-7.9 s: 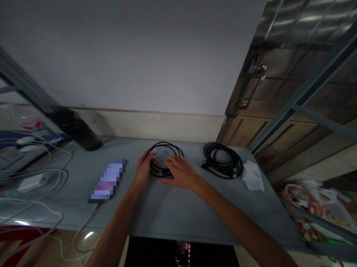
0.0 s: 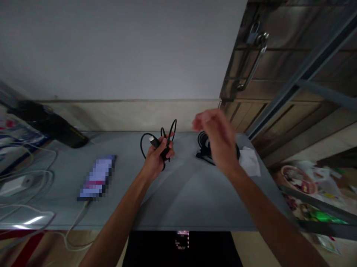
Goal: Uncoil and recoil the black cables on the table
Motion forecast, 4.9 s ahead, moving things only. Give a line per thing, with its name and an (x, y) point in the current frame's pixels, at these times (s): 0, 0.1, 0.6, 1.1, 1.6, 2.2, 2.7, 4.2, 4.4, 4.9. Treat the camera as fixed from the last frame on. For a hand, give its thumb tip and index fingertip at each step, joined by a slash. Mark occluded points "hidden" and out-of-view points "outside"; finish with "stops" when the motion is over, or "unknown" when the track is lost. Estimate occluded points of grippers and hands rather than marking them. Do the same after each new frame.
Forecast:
black coiled cable: (160, 145) (160, 146) (170, 148) (169, 141) (178, 142) (166, 141) (162, 156) (173, 145) stops
left hand: (169, 139)/(173, 136) (171, 141)/(176, 143) (184, 155)/(183, 145) (138, 142)/(149, 139) (98, 149)/(118, 145) (148, 140)/(165, 137) (154, 146)/(178, 145) (175, 152)/(176, 156) (171, 149)/(174, 151) (175, 152)/(176, 154)
right hand: (197, 122)/(193, 123) (178, 134)/(181, 135) (186, 142)/(181, 147) (197, 135)/(192, 135) (258, 130)/(249, 129) (180, 148)/(173, 141) (163, 163)/(160, 162) (188, 139)/(180, 150) (181, 145)/(179, 151) (177, 151)/(180, 150)

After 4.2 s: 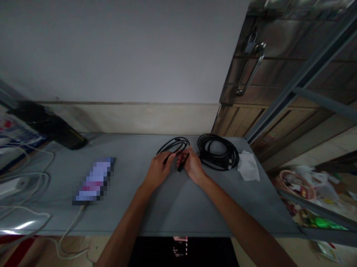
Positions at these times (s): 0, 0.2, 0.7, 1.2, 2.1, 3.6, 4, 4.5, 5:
black coiled cable: (173, 148) (173, 149) (172, 149) (170, 148) (157, 149) (155, 150) (154, 149) (149, 148) (148, 149)
black coiled cable: hidden hidden hidden hidden hidden (219, 149) (220, 149) (235, 145) (256, 75)
left hand: (176, 155)/(177, 159) (172, 152)/(174, 154) (175, 155)/(176, 157) (175, 156)/(177, 155) (157, 155)/(157, 159) (172, 155)/(170, 153) (168, 156)/(167, 150) (161, 154)/(163, 149) (167, 152)/(166, 148)
right hand: (188, 143)/(180, 153) (181, 148)/(179, 154) (177, 154)/(180, 153) (179, 153)/(181, 150) (183, 151)/(183, 149) (207, 160)/(213, 149) (211, 157)/(213, 158) (233, 146)/(230, 150) (265, 64)/(246, 73)

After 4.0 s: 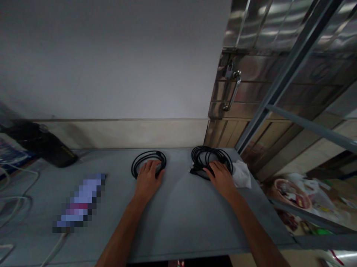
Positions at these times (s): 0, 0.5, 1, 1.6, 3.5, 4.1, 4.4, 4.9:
black coiled cable: (213, 160) (225, 156) (228, 100) (178, 135) (173, 172) (172, 172) (169, 163) (173, 145)
left hand: (162, 169)/(161, 163) (155, 168)/(157, 163) (160, 165)/(160, 161) (172, 173)/(171, 165) (161, 169)/(162, 163) (157, 165)/(158, 168) (157, 166)/(158, 166) (162, 161)/(167, 163)
right hand: (204, 169)/(207, 169) (223, 157)/(221, 160) (229, 95)/(219, 99) (171, 127)/(174, 129) unknown

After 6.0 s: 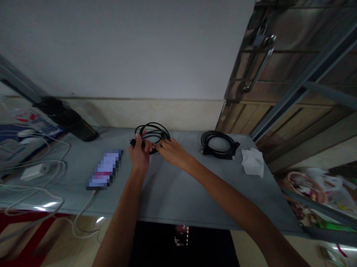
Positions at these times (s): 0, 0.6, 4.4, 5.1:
black coiled cable: (152, 136) (154, 136) (152, 142) (160, 146)
left hand: (138, 132)/(147, 133) (137, 132)/(145, 135) (142, 146)/(131, 138) (147, 146)/(148, 138)
right hand: (159, 149)/(155, 147) (162, 149)/(165, 150) (159, 154)/(157, 153) (159, 163)/(158, 157)

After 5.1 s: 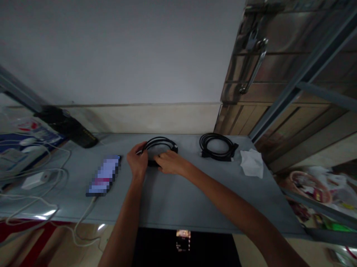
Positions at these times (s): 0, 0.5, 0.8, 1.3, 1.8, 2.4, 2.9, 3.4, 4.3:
black coiled cable: (159, 150) (159, 151) (160, 150) (160, 151) (157, 151) (150, 153) stops
black coiled cable: (218, 147) (218, 147) (218, 147) (218, 147) (218, 147) (218, 144) (264, 88) (207, 119) (180, 153)
left hand: (146, 150)/(147, 143) (147, 150)/(146, 141) (146, 148)/(148, 142) (144, 150)/(147, 143) (159, 152)/(165, 144) (168, 155)/(173, 149) (181, 160)/(180, 149) (177, 157)/(178, 146) (182, 166)/(186, 160)
right hand: (158, 168)/(157, 161) (154, 168)/(154, 163) (156, 166)/(157, 161) (163, 162)/(158, 162) (213, 162)/(212, 154) (217, 148)/(216, 150) (298, 64)/(274, 82) (217, 112)/(210, 116) (178, 173)/(179, 165)

